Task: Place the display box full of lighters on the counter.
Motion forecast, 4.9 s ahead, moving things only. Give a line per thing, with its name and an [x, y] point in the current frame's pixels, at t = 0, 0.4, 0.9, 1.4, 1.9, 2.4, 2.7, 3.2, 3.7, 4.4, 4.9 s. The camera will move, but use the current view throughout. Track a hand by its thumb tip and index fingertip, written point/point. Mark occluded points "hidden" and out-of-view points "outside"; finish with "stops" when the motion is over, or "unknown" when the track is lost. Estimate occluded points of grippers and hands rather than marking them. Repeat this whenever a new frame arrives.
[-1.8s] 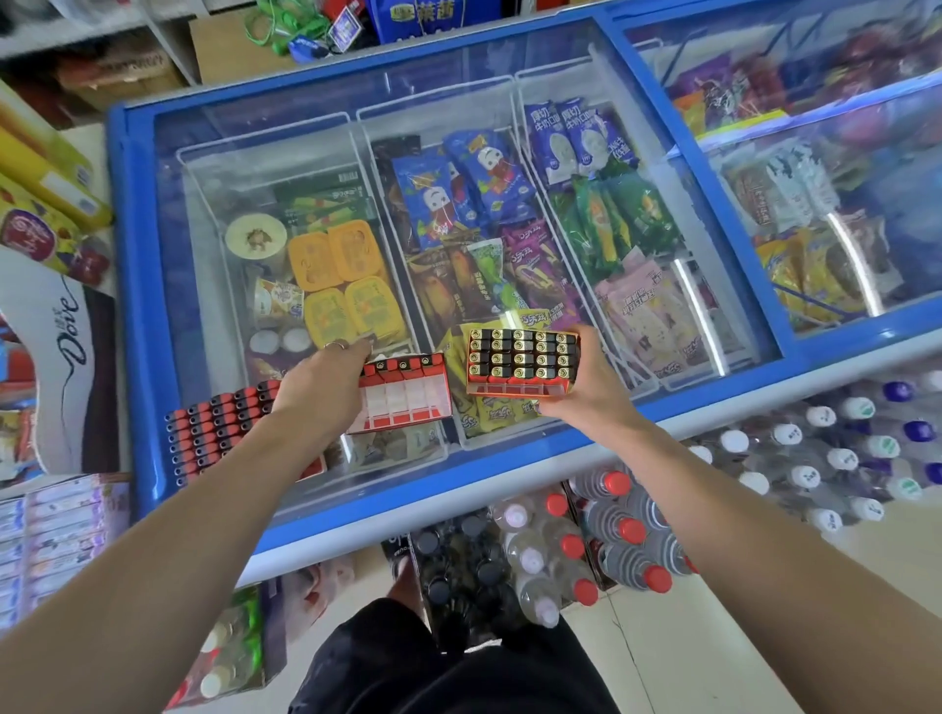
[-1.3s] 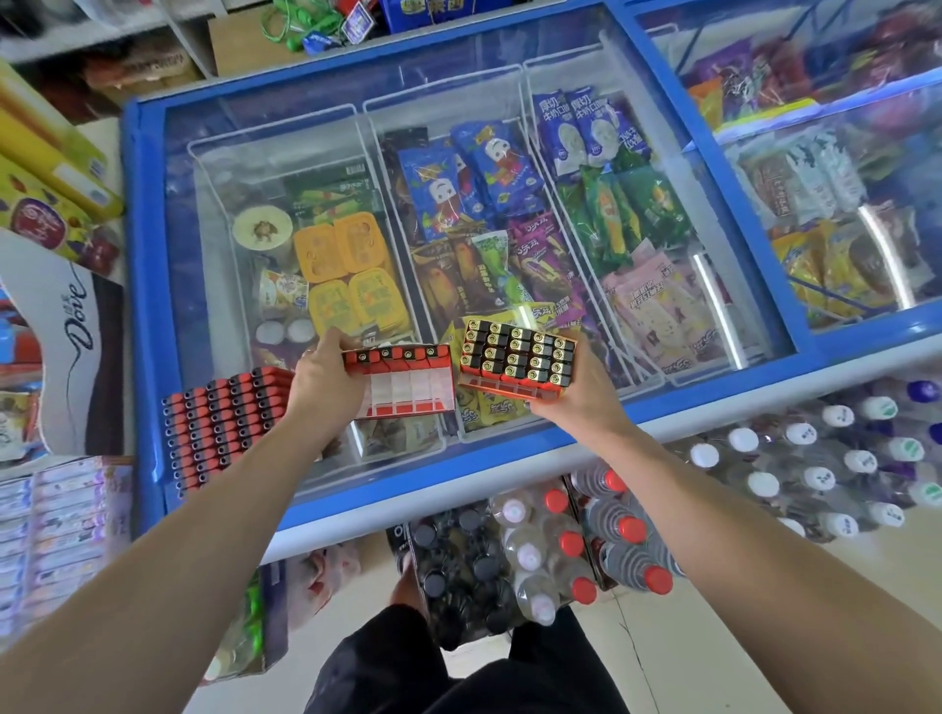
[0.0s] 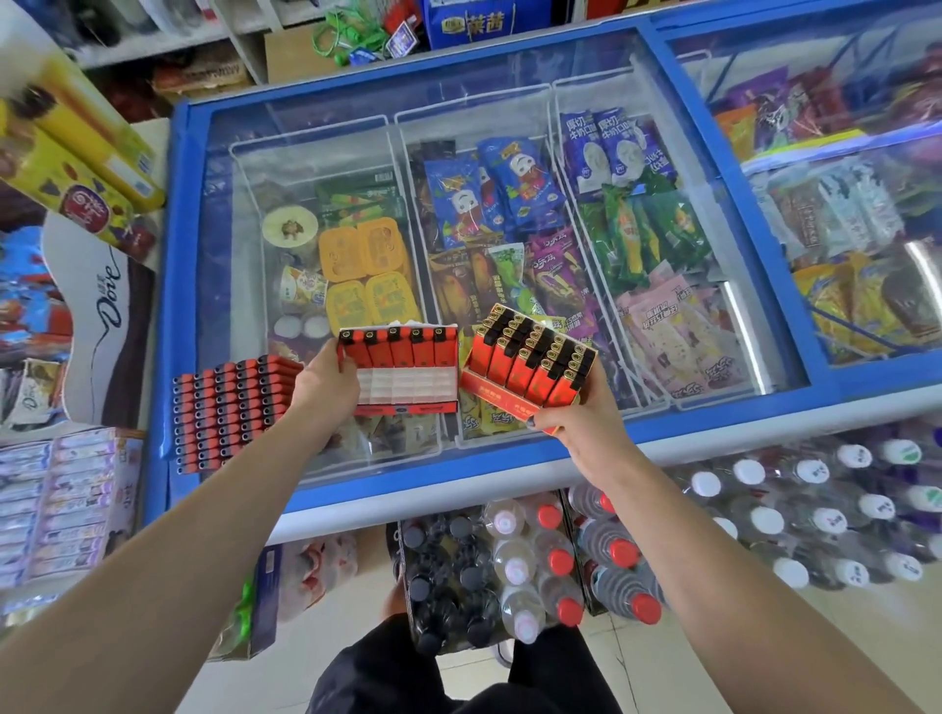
nearly empty red lighter display box: [399, 368] [390, 374] [255, 444] outside outside outside outside outside outside outside outside
display box of gold-topped red lighters: [527, 365] [544, 351] [426, 410] outside outside outside outside outside outside outside outside
left hand: [344, 352]/[352, 350] [330, 361]/[343, 362] [154, 455]/[184, 452] outside outside outside outside outside outside outside outside
right hand: [532, 429]/[547, 362] [557, 430]/[567, 345] [464, 502]/[452, 391] [86, 679]/outside outside outside outside outside outside outside outside

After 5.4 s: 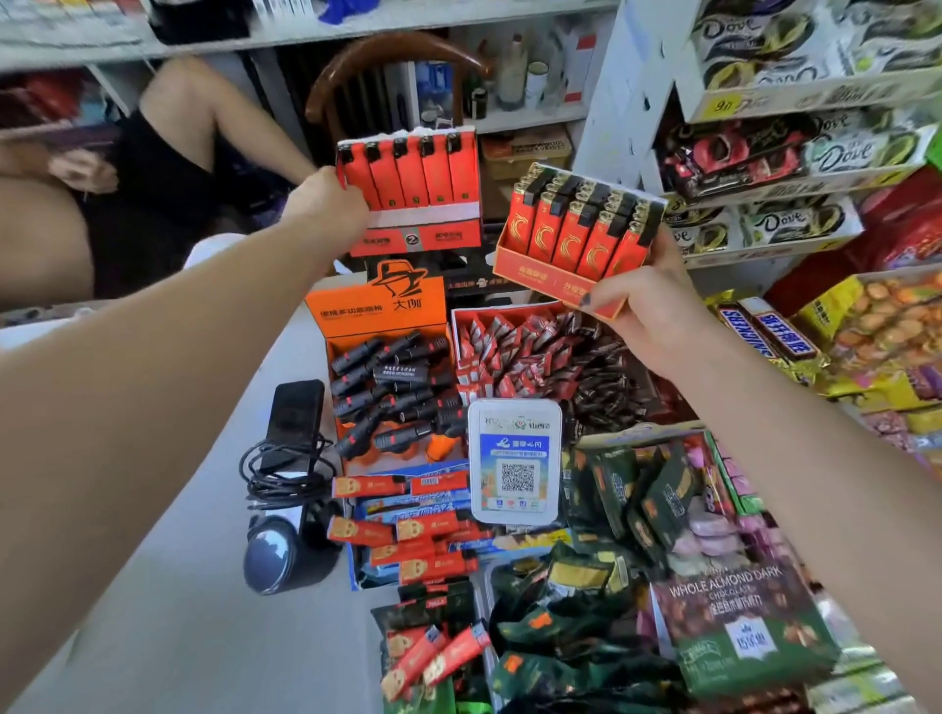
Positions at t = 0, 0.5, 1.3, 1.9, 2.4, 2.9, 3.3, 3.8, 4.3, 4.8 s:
nearly empty red lighter display box: [412, 191] [428, 213] [420, 218] [420, 220] [438, 218] [441, 215] [419, 220] [419, 219] [420, 220] [467, 227]
display box of gold-topped red lighters: [578, 237] [576, 230] [542, 221] [541, 214] [546, 219] [545, 218] [546, 221] [532, 213] [533, 210] [540, 212]
left hand: [342, 189]/[351, 201] [360, 214]/[365, 218] [359, 210]/[356, 215] [378, 237]/[379, 227] [430, 281]/[447, 167] [431, 279]/[439, 154] [398, 246]/[371, 211] [370, 253]/[390, 214] [384, 229]/[350, 187] [516, 265]/[536, 140]
right hand: [589, 316]/[601, 224] [583, 299]/[598, 217] [562, 283]/[565, 204] [564, 266]/[577, 205] [565, 270]/[575, 204] [565, 266]/[579, 203] [572, 264]/[598, 178] [559, 258]/[573, 176] [540, 262]/[584, 178] [567, 273]/[569, 215]

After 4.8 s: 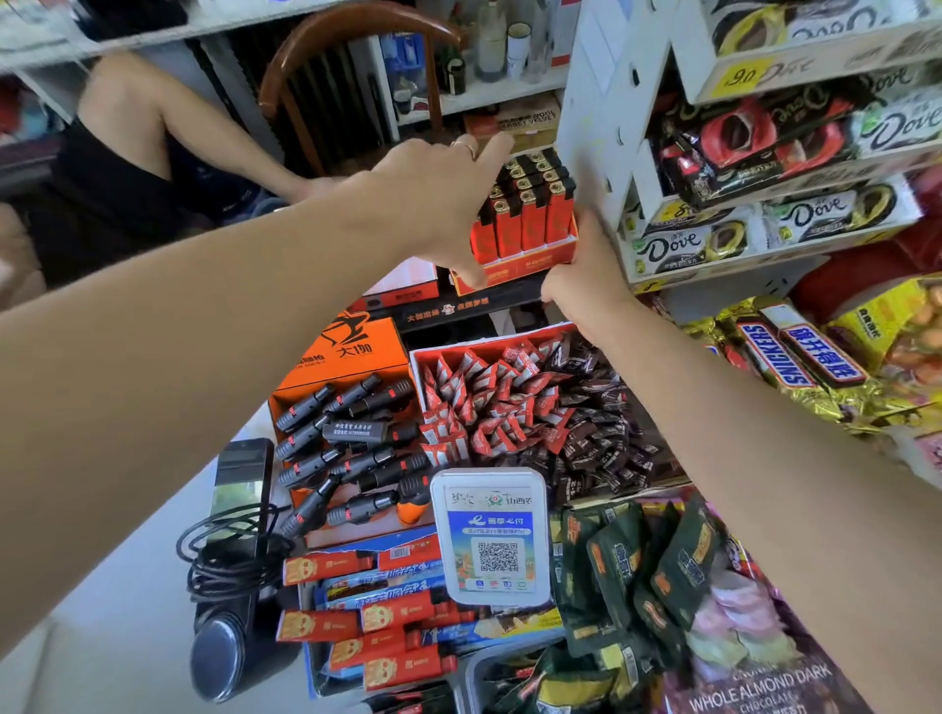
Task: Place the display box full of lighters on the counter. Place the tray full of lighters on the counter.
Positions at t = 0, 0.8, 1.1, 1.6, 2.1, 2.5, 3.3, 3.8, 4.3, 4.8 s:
left hand: [484, 292]/[499, 133] [467, 282]/[485, 166] [479, 281]/[487, 165] [494, 279]/[491, 174] [452, 295]/[435, 146] [439, 303]/[409, 189] [459, 297]/[428, 187] [452, 282]/[421, 150] [541, 430]/[517, 345] outside
right hand: [551, 291]/[550, 218] [562, 284]/[546, 221] [559, 281]/[534, 222] [564, 280]/[537, 221] [566, 278]/[533, 226] [562, 276]/[534, 230] [564, 274]/[535, 233] [551, 280]/[569, 234] [584, 337]/[596, 315] [762, 684]/[750, 594]

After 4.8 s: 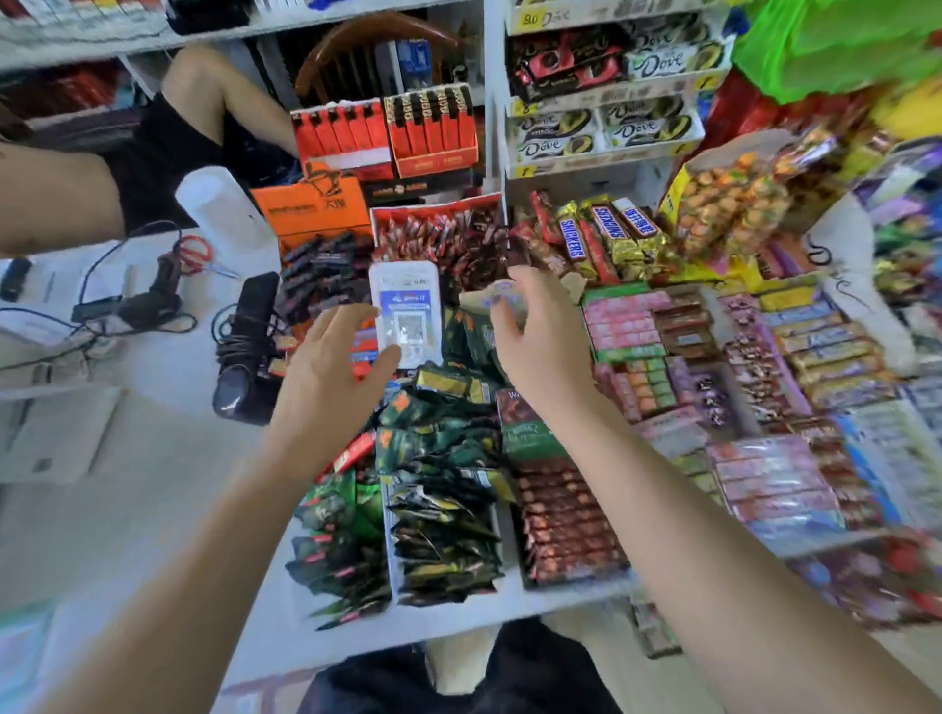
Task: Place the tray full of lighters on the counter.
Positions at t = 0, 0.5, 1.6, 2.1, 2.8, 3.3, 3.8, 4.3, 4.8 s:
left hand: [394, 346]/[377, 312] [414, 489]/[416, 452] outside outside outside outside outside outside outside
right hand: [497, 296]/[507, 271] [548, 503]/[572, 474] outside outside outside outside outside outside outside

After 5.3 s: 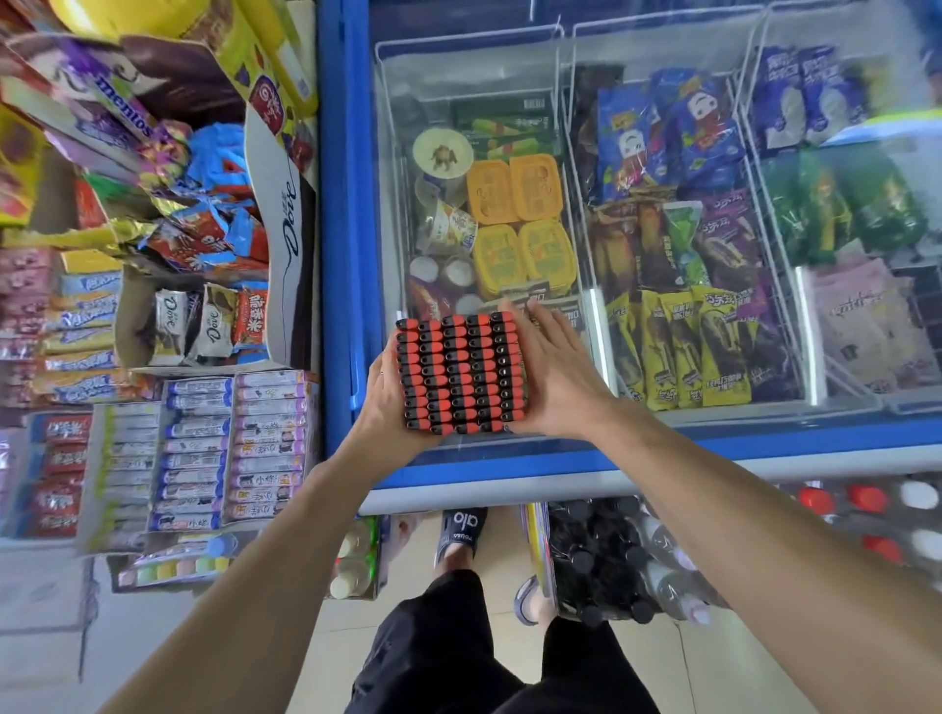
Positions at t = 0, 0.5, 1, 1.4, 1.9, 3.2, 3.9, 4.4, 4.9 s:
full tray of red and black lighters: [461, 372] [465, 372] [471, 362] [451, 393] [283, 585] outside outside outside outside
left hand: [469, 415]/[440, 343] [468, 418]/[437, 338] [468, 418]/[432, 325] [441, 457]/[399, 361] [331, 665]/[196, 579] outside outside unknown
right hand: [491, 423]/[509, 305] [496, 419]/[509, 311] [498, 417]/[508, 304] [493, 459]/[485, 317] [356, 653]/[286, 495] outside outside outside outside

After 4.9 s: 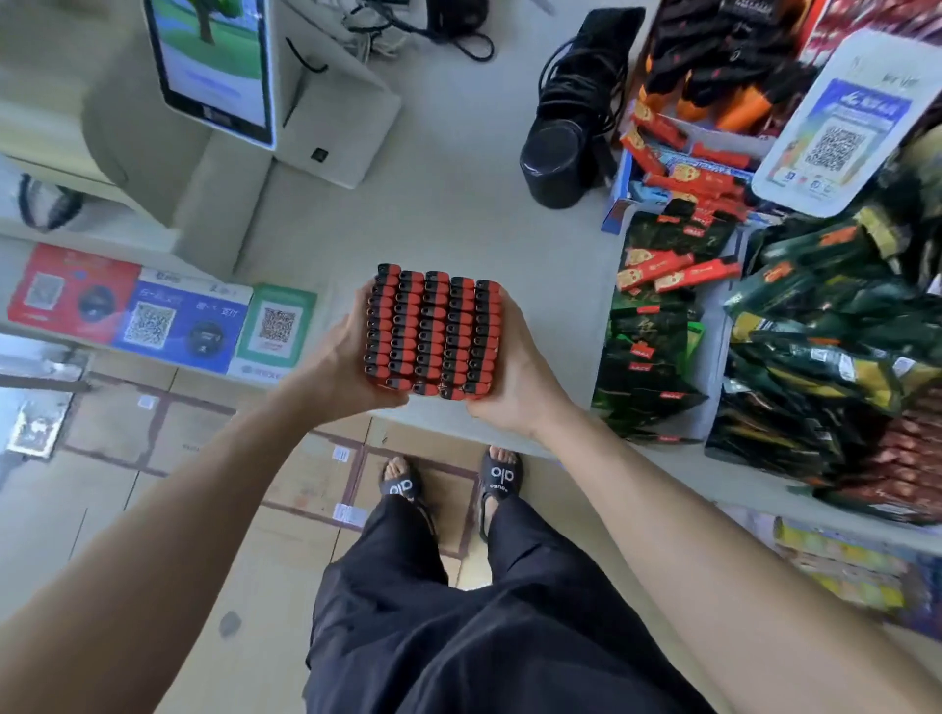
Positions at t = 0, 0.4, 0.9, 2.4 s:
full tray of red and black lighters: [433, 333] [464, 314] [499, 302] [549, 281]
left hand: [397, 396]/[391, 302] [422, 361]/[437, 256] [477, 347]/[478, 245] [527, 334]/[521, 237]
right hand: [443, 390]/[471, 294] [454, 354]/[509, 287] [510, 361]/[540, 350] [529, 353]/[554, 327]

